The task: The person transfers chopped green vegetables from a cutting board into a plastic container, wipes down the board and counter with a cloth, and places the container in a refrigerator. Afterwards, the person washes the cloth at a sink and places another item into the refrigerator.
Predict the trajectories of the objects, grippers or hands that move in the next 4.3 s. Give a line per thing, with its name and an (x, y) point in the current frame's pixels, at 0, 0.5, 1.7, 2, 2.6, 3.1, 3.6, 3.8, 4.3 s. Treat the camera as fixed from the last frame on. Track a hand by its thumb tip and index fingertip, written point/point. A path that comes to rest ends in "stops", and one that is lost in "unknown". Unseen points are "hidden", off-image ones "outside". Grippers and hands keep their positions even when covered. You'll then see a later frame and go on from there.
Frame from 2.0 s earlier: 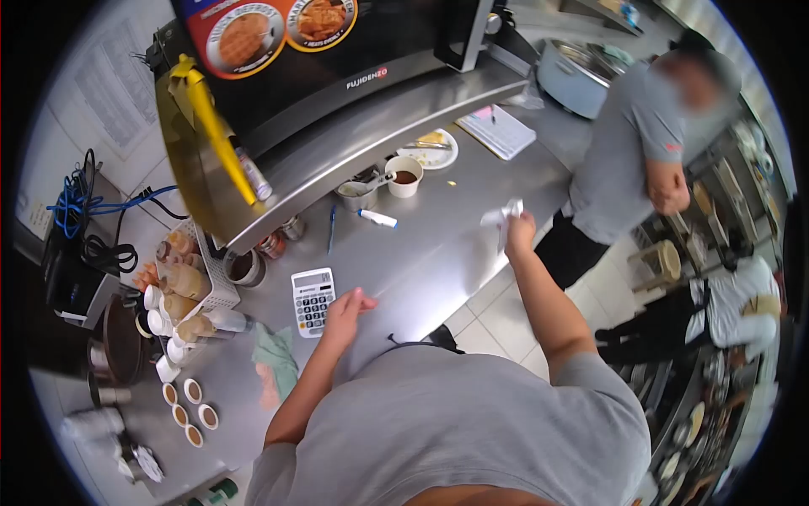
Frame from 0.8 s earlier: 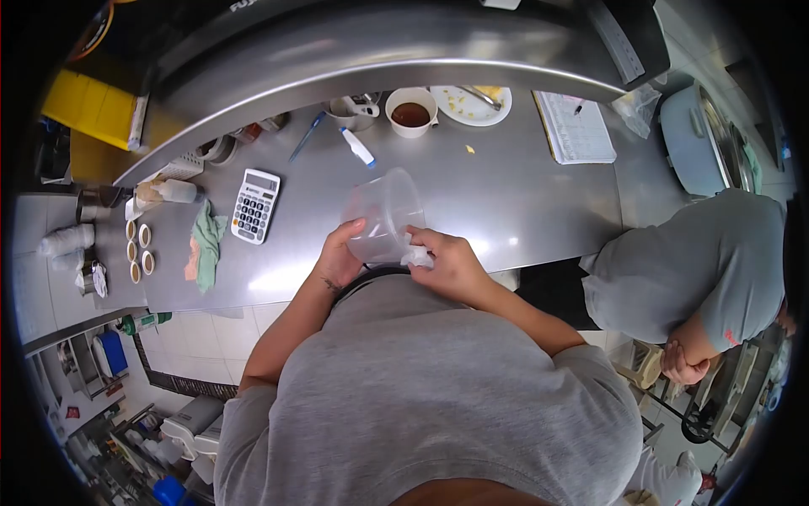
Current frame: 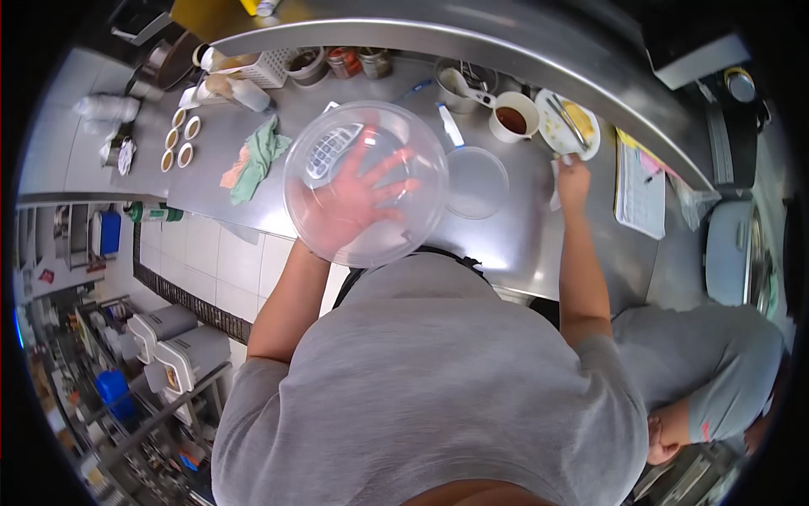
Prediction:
clear plastic container: (365, 183) (421, 178) (274, 229) (210, 217) (206, 203) (174, 259) (142, 327) (151, 346) (122, 339)
crumpled white tissue: (559, 181) (453, 145) (393, 231) (380, 196) (191, 192) (137, 282) (119, 330) (73, 298) hidden
left hand: (286, 173)/(376, 129) (369, 157)/(420, 157) (374, 234)/(377, 212) (226, 198)/(193, 186) (183, 220)/(177, 207) (160, 268)/(166, 255) (129, 336)/(136, 330) (139, 359)/(147, 355) (115, 352)/(123, 351)
right hand: (561, 157)/(568, 154) (458, 156)/(464, 131) (407, 219)/(400, 211) (385, 193)/(382, 183) (194, 188)/(194, 180) (177, 279)/(181, 279) (119, 328)/(121, 331) (73, 291)/(72, 291) (104, 340)/(103, 340)

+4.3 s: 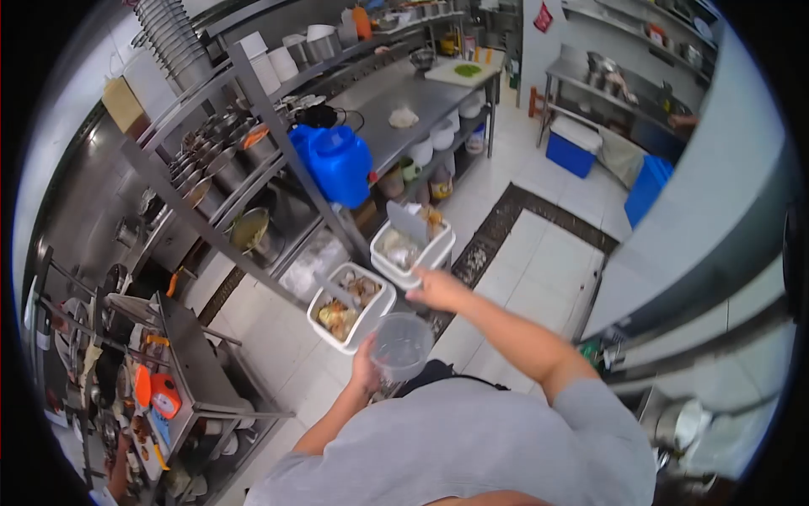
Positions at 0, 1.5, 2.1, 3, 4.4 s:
clear plastic container: (399, 347) (442, 102) (432, 90) stops
white paper towel sheet: hidden hidden hidden (403, 54) (432, 94)
left hand: (372, 332)/(377, 329) (333, 2)/(329, 3) (288, 42)/(283, 42) (409, 48)/(408, 43) (440, 84)/(436, 82)
right hand: (410, 298)/(415, 270) (449, 91)/(448, 85) (423, 65)/(418, 62) (417, 38)/(407, 38) (459, 59)/(457, 57)

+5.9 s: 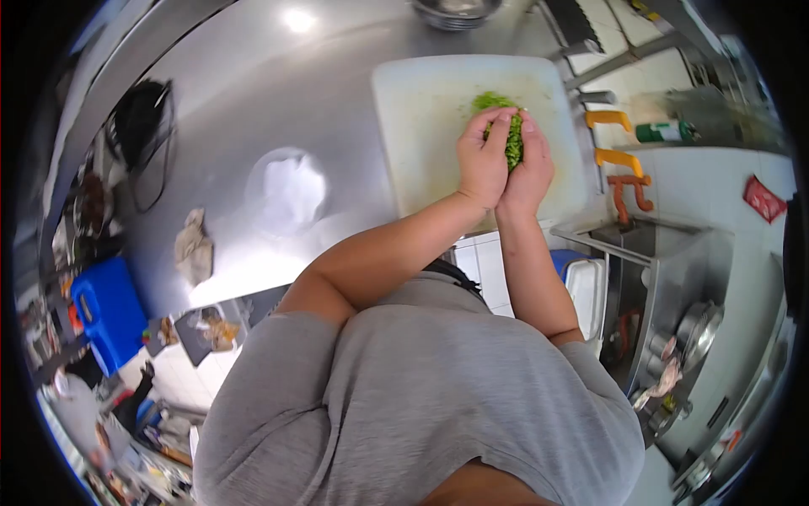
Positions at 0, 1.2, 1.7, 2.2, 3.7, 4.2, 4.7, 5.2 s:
chopped green vegetables: (508, 134) (496, 148) (486, 161) (495, 140) (297, 190) stops
left hand: (500, 117)/(510, 113) (389, 156)/(394, 165) (487, 110)/(487, 93) (500, 131)/(503, 122) (261, 175)/(275, 166) (263, 178)/(276, 169) (274, 180)/(273, 171) (235, 187)/(233, 174)
right hand: (528, 125)/(519, 112) (505, 86)/(501, 81) (538, 97)/(537, 86) (503, 136)/(517, 124) (464, 188)/(517, 170) (480, 100)/(493, 97) (512, 87)/(507, 100) (255, 196)/(268, 188)

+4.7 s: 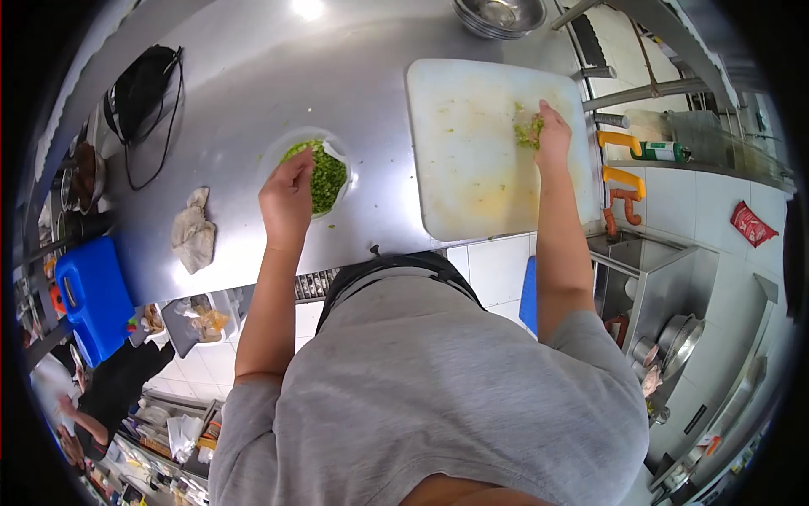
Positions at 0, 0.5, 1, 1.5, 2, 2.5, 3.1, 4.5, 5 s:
left hand: (307, 165)/(306, 154) (259, 168)/(258, 153) (263, 154)/(262, 142) (313, 165)/(311, 159) (329, 158)/(333, 147) (283, 171)/(284, 162) (251, 179)/(253, 166) (480, 148)/(463, 109) (501, 176)/(489, 133)
right hand: (544, 103)/(538, 114) (280, 180)/(294, 172) (322, 203)/(307, 171) (539, 138)/(568, 135) (509, 158)/(507, 135) (471, 142)/(467, 130) (545, 155)/(569, 148) (545, 115)/(563, 99) (539, 171)/(558, 146)

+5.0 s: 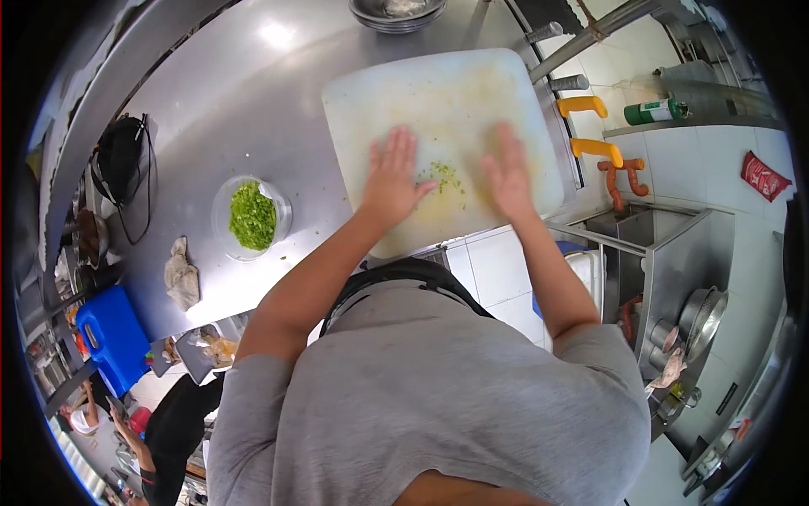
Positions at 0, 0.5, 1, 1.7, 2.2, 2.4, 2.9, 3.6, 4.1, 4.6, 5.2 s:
clear plastic container: (250, 218) (250, 218) (250, 218) (168, 218) stops
white paper towel sheet: (268, 192) (268, 192) (268, 192) (174, 193) stops
chopped green vegetables: (252, 216) (252, 216) (252, 216) (166, 220) (169, 213) stops
beige wiping cloth: (181, 275) (181, 275) (181, 275) (181, 275) (181, 275) (181, 275) (181, 275) (181, 275) (193, 272) (243, 138) (324, 215)
left hand: (433, 179)/(409, 135) (366, 127)/(359, 103) (216, 227)/(208, 220) (148, 242)/(146, 236) (235, 221)/(219, 202) (251, 174)/(243, 154) (243, 192)/(249, 187) (150, 276)/(140, 258) (193, 290)/(182, 275) (134, 231)/(119, 219) (157, 231)/(154, 221)
right hand: (471, 165)/(493, 130) (407, 195)/(404, 163) (458, 193)/(448, 181) (380, 161)/(385, 145) (361, 163)/(386, 138) (389, 202)/(380, 177) (413, 209)/(406, 204) (232, 175)/(233, 172) (147, 218)/(143, 216) (240, 144)/(233, 115) (337, 224)/(310, 201)

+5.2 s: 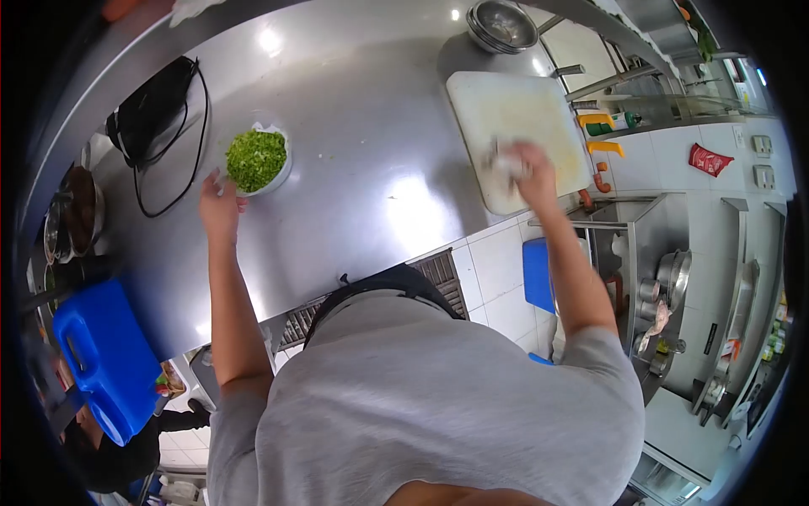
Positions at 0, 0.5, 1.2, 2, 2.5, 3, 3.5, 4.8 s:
clear plastic container: (255, 159) (236, 182) (356, 248) (445, 306) (450, 356) (452, 368) (439, 414) (352, 434)
white paper towel sheet: (269, 132) (251, 150) (371, 210) (460, 265) (474, 329) (471, 341) (464, 379) (368, 414)
chopped green vegetables: (255, 159) (238, 184) (363, 249) (450, 308) (454, 359) (454, 369) (442, 415) (356, 438)
beige wiping cloth: (504, 163) (509, 274) (489, 255) (510, 281) (509, 235) (471, 198) (497, 75) (513, 146)
left hand: (230, 179)/(217, 171) (207, 217)/(198, 195) (337, 299)/(308, 281) (430, 365)/(396, 352) (440, 403)/(412, 392) (454, 409)/(426, 406) (448, 453)/(417, 457) (357, 471)/(330, 465)
right hand: (513, 171)/(504, 149) (513, 269)/(509, 254) (502, 248)/(490, 237) (510, 257)/(499, 256) (523, 235)/(505, 210) (484, 206)/(478, 195) (497, 84)/(492, 73) (512, 167)/(507, 154)

